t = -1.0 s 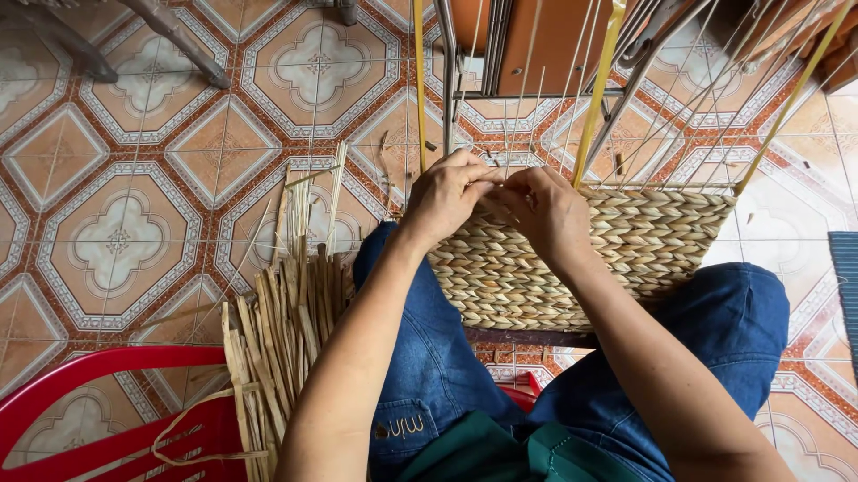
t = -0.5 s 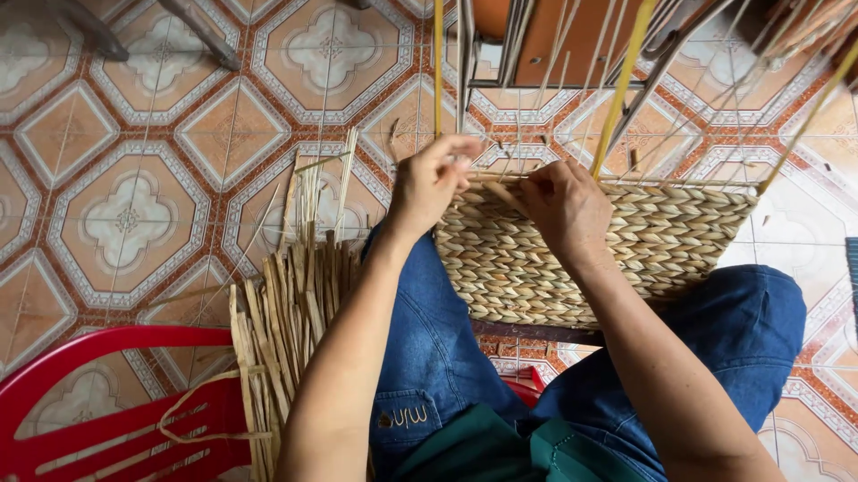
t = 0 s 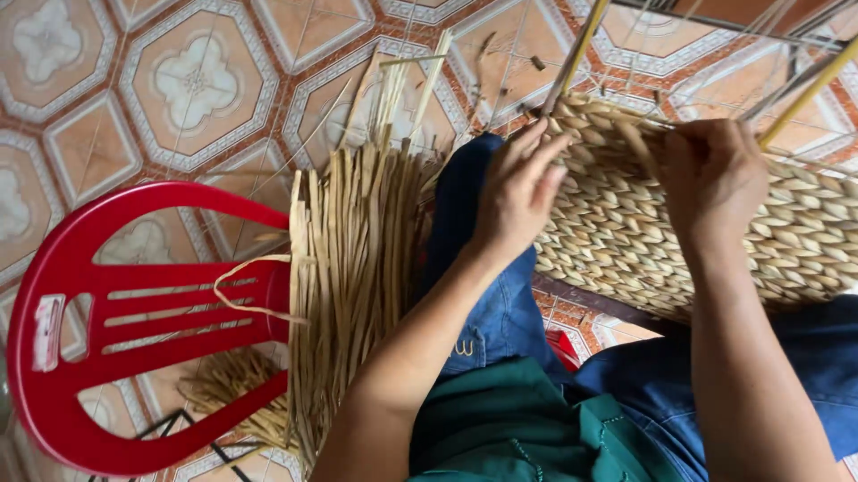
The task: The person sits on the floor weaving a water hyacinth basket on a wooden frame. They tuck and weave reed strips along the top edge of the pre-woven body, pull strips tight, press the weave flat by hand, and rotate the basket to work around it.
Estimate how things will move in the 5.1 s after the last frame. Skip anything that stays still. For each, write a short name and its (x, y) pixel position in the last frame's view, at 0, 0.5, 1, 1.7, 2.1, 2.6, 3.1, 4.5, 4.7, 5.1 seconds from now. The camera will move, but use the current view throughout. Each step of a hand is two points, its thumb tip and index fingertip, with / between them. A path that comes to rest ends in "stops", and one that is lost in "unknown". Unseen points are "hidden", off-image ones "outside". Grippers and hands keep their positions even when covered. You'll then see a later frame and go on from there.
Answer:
short thick reed strip: (641, 147) (662, 175) (664, 172) (657, 168) (658, 166) (657, 169) (675, 176) (648, 161) (655, 156) (674, 141)
long pale reed strip: hidden hidden hidden hidden (330, 235) (335, 235) (611, 212) (775, 194) (805, 220) (853, 234)
left hand: (560, 174)/(560, 131) (376, 219)/(360, 223) (308, 214)/(314, 215) (318, 164)/(322, 169) (324, 156)/(318, 149) (335, 150)/(337, 143) (592, 211)/(588, 190) (629, 132)/(635, 124) (633, 124)/(635, 115) (649, 145)/(664, 121)
right hand: (686, 151)/(689, 151) (734, 196)/(729, 187) (733, 207)/(733, 203) (719, 209)/(718, 206) (714, 208)/(714, 206) (720, 211)/(722, 213) (614, 224)/(616, 188) (647, 131)/(664, 121) (647, 136)/(668, 129) (696, 160)/(711, 155)

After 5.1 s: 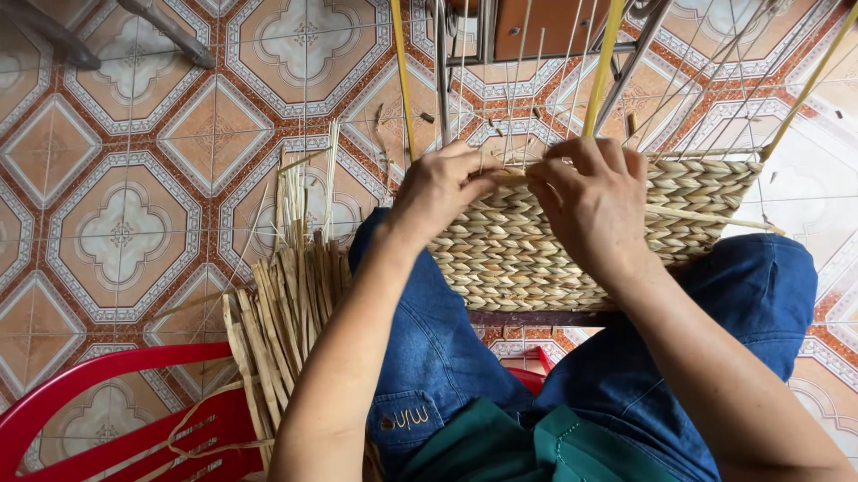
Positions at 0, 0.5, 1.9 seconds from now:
long pale reed strip: (670, 213) (654, 224) (688, 190)
left hand: (496, 185)/(497, 164) (489, 164)/(488, 160) (507, 169)/(513, 162)
right hand: (528, 191)/(539, 182) (515, 183)/(515, 176) (514, 173)/(524, 159)

